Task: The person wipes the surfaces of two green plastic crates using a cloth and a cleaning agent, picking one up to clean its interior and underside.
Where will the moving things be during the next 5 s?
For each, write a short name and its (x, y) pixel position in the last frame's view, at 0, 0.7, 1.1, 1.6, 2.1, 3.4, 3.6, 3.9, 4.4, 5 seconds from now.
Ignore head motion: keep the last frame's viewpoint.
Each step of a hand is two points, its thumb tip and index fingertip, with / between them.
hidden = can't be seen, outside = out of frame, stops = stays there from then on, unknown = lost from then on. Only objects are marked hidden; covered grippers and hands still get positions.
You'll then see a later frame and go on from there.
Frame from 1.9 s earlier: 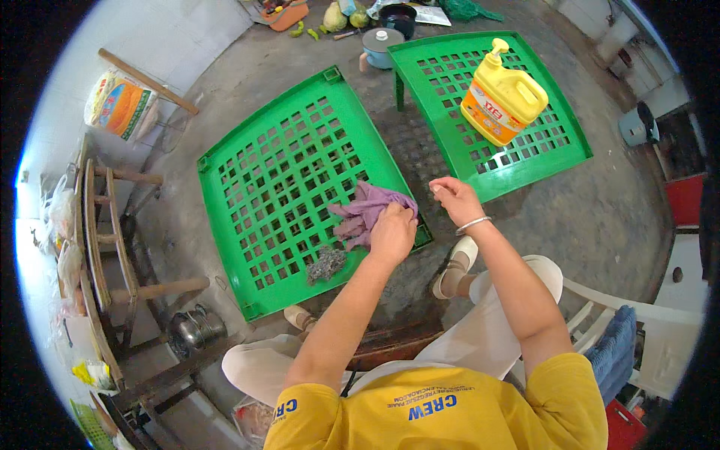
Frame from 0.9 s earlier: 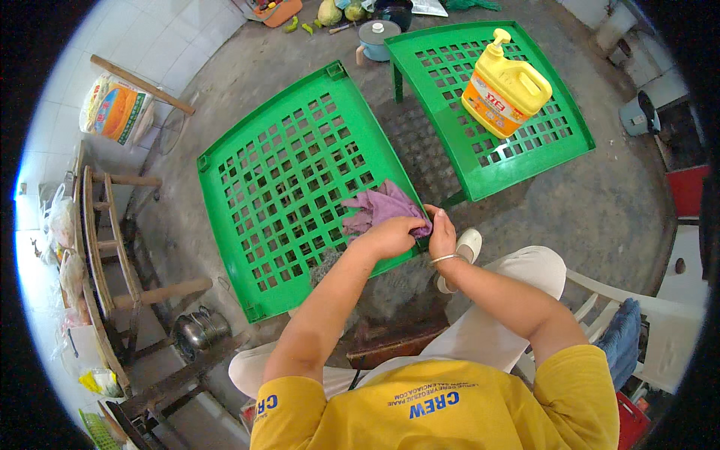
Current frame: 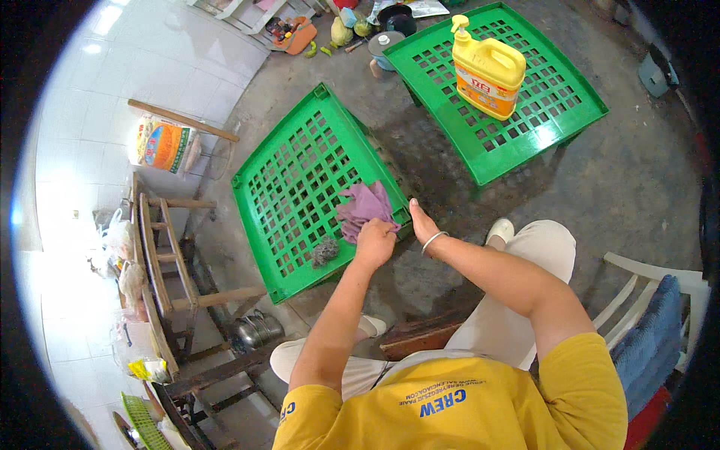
purple cloth: (364, 209) (367, 211) (369, 172) (431, 175) (411, 211) (400, 239) (396, 237) (419, 232) (381, 235) (380, 233)
left hand: (390, 232)/(391, 227) (393, 225)/(388, 220) (330, 165)/(332, 155) (375, 232)/(364, 210) (377, 237)/(369, 216) (372, 233)/(368, 212) (362, 225)/(358, 212) (358, 239)/(353, 225) unknown
right hand: (414, 196)/(409, 204) (452, 153)/(427, 163) (417, 153)/(400, 171) (420, 168)/(424, 171) (400, 228)/(405, 220) (383, 251)/(390, 235) (383, 255)/(390, 243) (405, 229)/(412, 221) (376, 244)/(388, 232) (384, 249)/(391, 237)

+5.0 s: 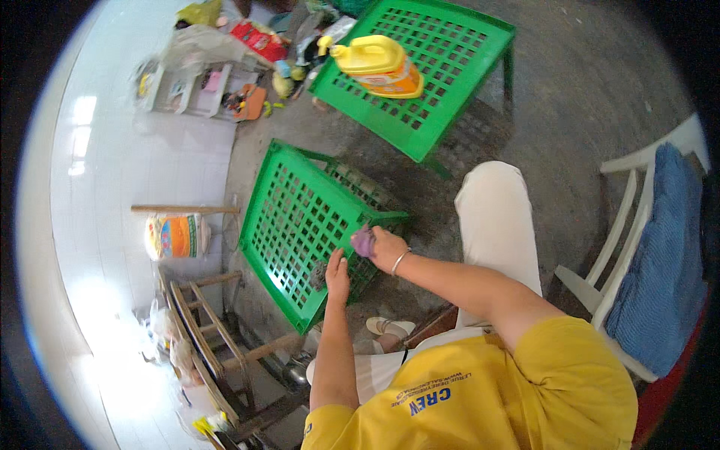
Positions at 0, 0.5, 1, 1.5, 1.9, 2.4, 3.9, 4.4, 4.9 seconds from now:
purple cloth: (363, 241) (381, 237) (332, 192) (297, 255) (296, 222) (290, 176) (282, 263) (294, 266) (292, 240)
steel wool scourer: (318, 274) (318, 274) (313, 269) (285, 310) (282, 302) (284, 301) (280, 298) stops
right hand: (371, 253)/(375, 240) (378, 240)/(376, 227) (329, 201)/(326, 191) (296, 251)/(289, 244) (304, 219)/(296, 214) (286, 166)/(282, 164) (294, 269)/(286, 273) (292, 263)/(293, 263) (295, 244)/(281, 236)

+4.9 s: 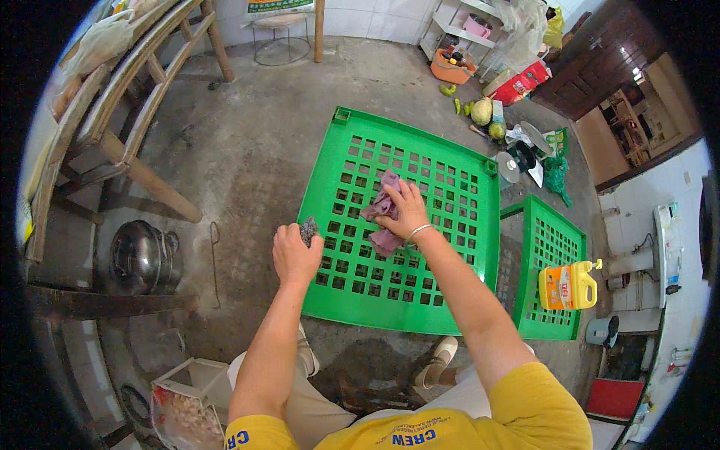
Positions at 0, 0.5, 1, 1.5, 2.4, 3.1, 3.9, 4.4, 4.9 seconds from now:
purple cloth: (386, 213) (380, 253) (343, 193) (369, 300) (313, 300) (311, 313) (318, 320) (340, 255) (428, 290)
steel wool scourer: (308, 231) (307, 230) (301, 230) (282, 229) (277, 239) (285, 242) (279, 240) stops
left hand: (314, 236)/(298, 233) (311, 235)/(298, 233) (310, 234)/(297, 231) (279, 219)/(284, 222) (268, 230)/(277, 229) (273, 228)/(279, 229) (269, 230)/(275, 231) (269, 225)/(277, 224) (272, 223)/(278, 224)
right hand: (381, 217)/(386, 193) (389, 246)/(372, 240) (352, 209)/(343, 197) (387, 313)/(371, 308) (330, 315)/(314, 311) (323, 309)/(308, 307) (340, 321)/(315, 313) (357, 262)/(345, 250) (441, 300)/(440, 291)

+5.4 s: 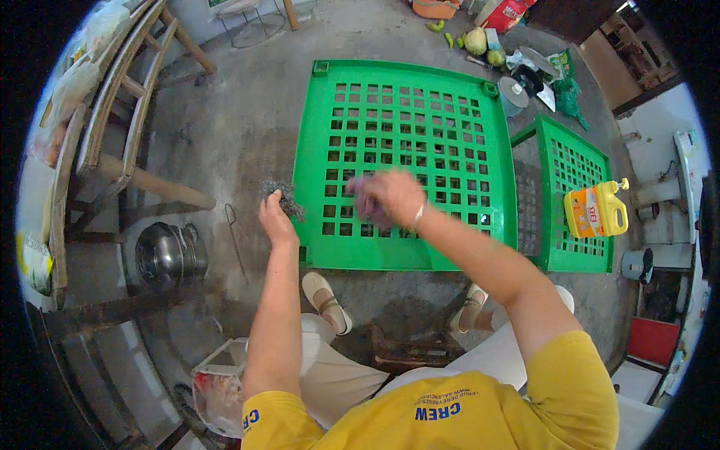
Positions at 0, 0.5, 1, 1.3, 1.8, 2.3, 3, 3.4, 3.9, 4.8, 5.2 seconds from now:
purple cloth: (368, 200) (390, 232) (342, 160) (394, 140) (442, 140) (415, 102) (440, 192) (392, 133) (481, 140) (458, 117) (451, 227)
steel wool scourer: (281, 199) (286, 194) (283, 195) (284, 195) (391, 237) (397, 243) (398, 227) (401, 234) (401, 234) (404, 237) (402, 229)
left hand: (274, 193)/(280, 193) (278, 186)/(286, 186) (276, 189)/(280, 191) (281, 187)/(282, 188) (394, 249)/(382, 230) (399, 254)/(389, 235) (399, 235)/(385, 224) (404, 246)/(391, 229) (405, 243)/(393, 229) (405, 247)/(394, 229) (404, 239)/(392, 224)
right hand: (379, 201)/(366, 193) (399, 243)/(387, 226) (344, 183)/(329, 170) (409, 159)/(407, 148) (442, 160)/(442, 142) (417, 101)/(420, 94) (440, 182)/(445, 180) (388, 142)/(389, 127) (484, 141)/(485, 136) (459, 129)/(462, 117) (454, 238)/(451, 219)

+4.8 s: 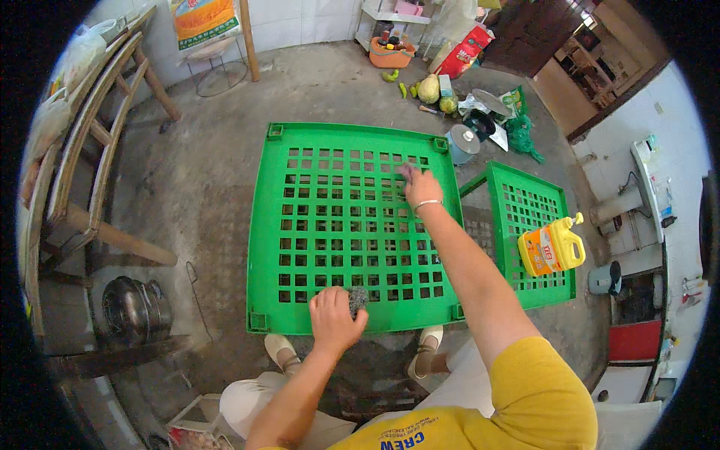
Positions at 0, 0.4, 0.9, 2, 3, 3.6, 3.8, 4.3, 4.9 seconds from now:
purple cloth: (406, 174) (403, 286) (425, 160) (274, 189) (349, 272) (305, 226) (311, 263) (263, 199) (383, 222)
steel wool scourer: (357, 300) (355, 293) (361, 303) (369, 305) (370, 302) (373, 305) (358, 306) (320, 307) (313, 300)
left hand: (359, 309)/(346, 294) (357, 302)/(345, 289) (364, 313)/(350, 297) (373, 318)/(359, 299) (372, 313)/(360, 296) (374, 319)/(362, 302) (360, 316)/(348, 300) (321, 318)/(310, 298) (314, 309)/(303, 292)
right hand: (408, 187)/(411, 174) (407, 296)/(403, 279) (417, 169)/(419, 158) (288, 193)/(277, 192) (361, 273)/(349, 264) (327, 239)/(318, 232) (336, 267)/(325, 260) (282, 203)/(274, 197) (384, 236)/(372, 224)

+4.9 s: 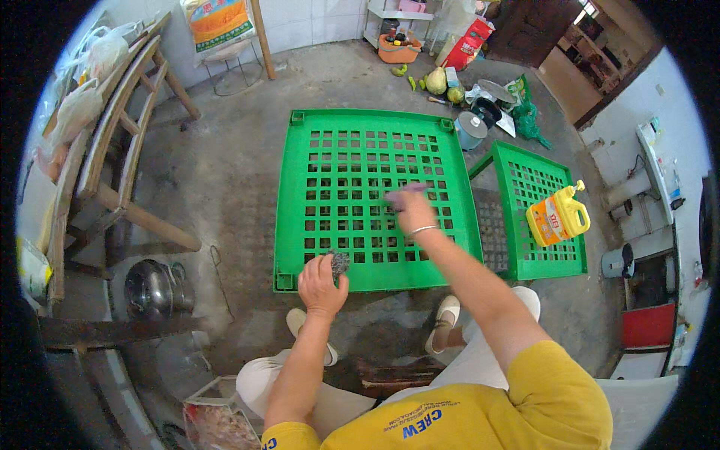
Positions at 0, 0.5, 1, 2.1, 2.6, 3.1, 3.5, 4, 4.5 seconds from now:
purple cloth: (403, 196) (384, 232) (453, 213) (303, 248) (296, 185) (413, 221) (450, 235) (455, 214) (432, 219)
steel wool scourer: (339, 264) (341, 265) (335, 262) (264, 265) (274, 267) (277, 257) (324, 248) (363, 258) (373, 258)
left hand: (340, 274)/(330, 256) (342, 274)/(331, 258) (336, 269)/(326, 254) (254, 264)/(256, 261) (268, 260)/(267, 256) (279, 256)/(269, 254) (332, 256)/(315, 242) (365, 265)/(361, 247) (374, 269)/(369, 249)
right hand: (404, 209)/(393, 197) (403, 249)/(393, 233) (456, 231)/(458, 223) (295, 264)/(290, 259) (297, 217)/(291, 204) (414, 236)/(413, 230) (462, 217)/(456, 212) (486, 196)/(487, 190) (413, 235)/(409, 229)

